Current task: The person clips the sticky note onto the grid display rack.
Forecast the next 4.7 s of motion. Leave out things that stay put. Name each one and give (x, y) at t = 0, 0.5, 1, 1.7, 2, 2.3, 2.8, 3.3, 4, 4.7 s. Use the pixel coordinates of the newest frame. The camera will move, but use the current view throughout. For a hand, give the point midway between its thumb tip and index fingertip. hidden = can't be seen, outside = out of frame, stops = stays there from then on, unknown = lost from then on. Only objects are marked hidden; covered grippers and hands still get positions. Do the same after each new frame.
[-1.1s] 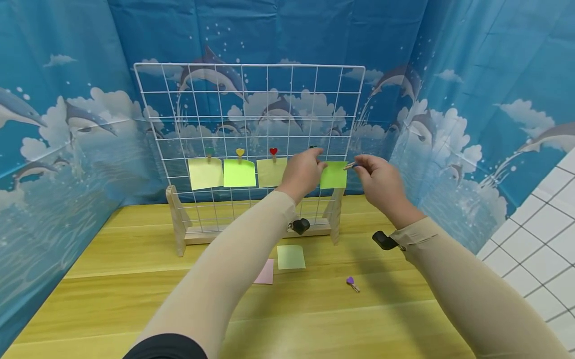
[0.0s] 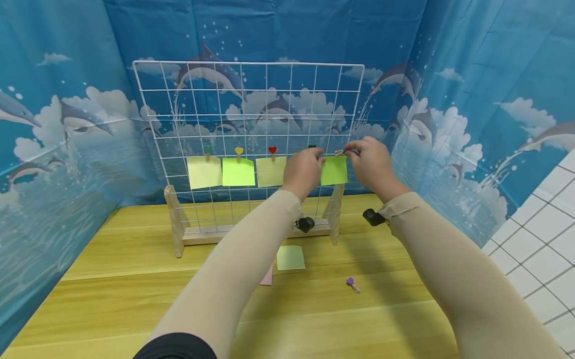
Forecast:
right hand: (354, 151) (352, 152) (350, 153) (349, 153) (349, 152) (349, 152) (350, 150) (347, 149) (344, 151) (342, 152)

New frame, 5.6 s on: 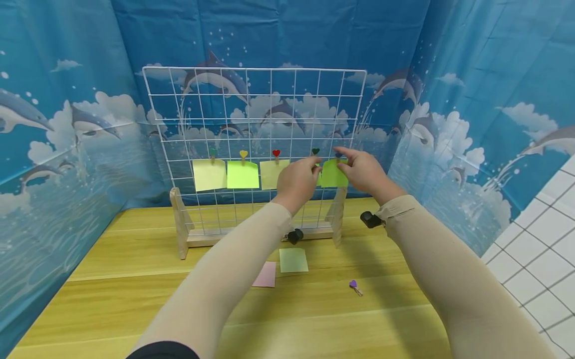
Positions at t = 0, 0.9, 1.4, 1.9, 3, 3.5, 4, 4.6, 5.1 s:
left hand: (331, 165) (314, 188) (295, 202) (275, 213) (259, 238) (258, 243) (258, 249) (260, 254) (261, 264)
right hand: (343, 156) (343, 154) (343, 154) (341, 153) (344, 188) (342, 206) (339, 218) (338, 239) (344, 267)

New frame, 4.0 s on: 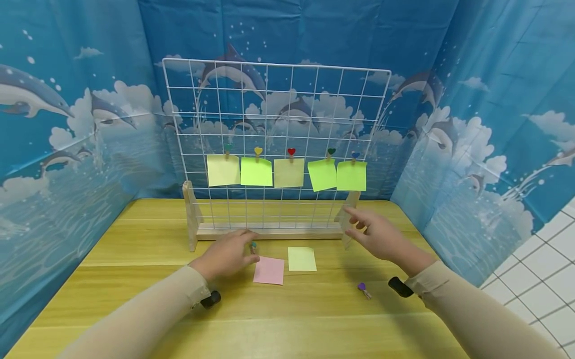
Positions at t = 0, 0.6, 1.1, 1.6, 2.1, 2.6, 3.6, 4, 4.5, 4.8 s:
left hand: (269, 246) (271, 251) (271, 261) (272, 271) (271, 271) (268, 277) (268, 276) (269, 275) (274, 272) (276, 271)
right hand: (352, 219) (350, 240) (355, 269) (360, 282) (366, 289) stops

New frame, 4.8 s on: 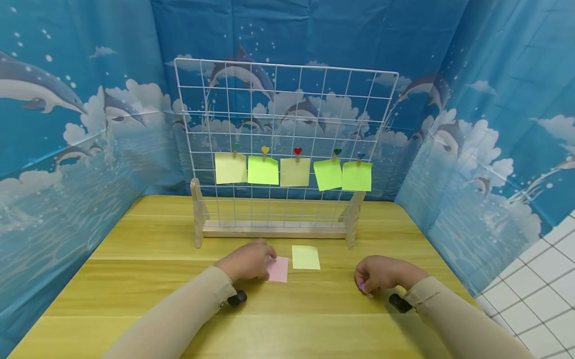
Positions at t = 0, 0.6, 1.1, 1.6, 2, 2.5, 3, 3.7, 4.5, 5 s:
pink sticky note: (276, 269) (274, 268) (272, 256) (272, 234) (271, 222) (272, 218) stops
purple heart clothespin: (363, 288) (349, 271) (341, 257) (330, 244) (321, 236) (313, 228) (306, 224) (293, 208) (282, 200) (280, 202)
left hand: (281, 269) (283, 255) (280, 240) (275, 221) (274, 207) stops
right hand: (373, 291) (357, 271) (348, 255) (338, 244) (330, 234) (322, 227) (315, 224) (299, 207) (290, 200) (288, 200)

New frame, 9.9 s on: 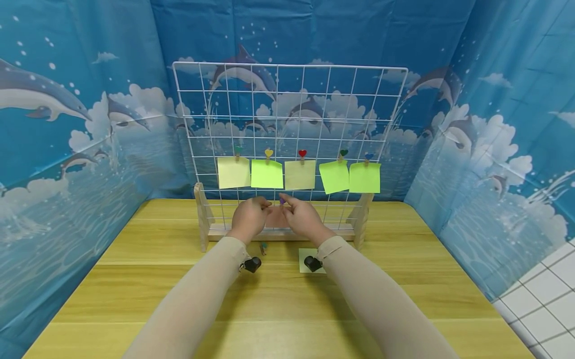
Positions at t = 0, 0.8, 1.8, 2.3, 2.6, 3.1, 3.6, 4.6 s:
left hand: (281, 207) (280, 207) (275, 207) (272, 209) (269, 213) (264, 222) (260, 232) (264, 250)
right hand: (289, 201) (287, 202) (289, 203) (292, 205) (297, 210) (306, 215) (310, 224) (325, 252)

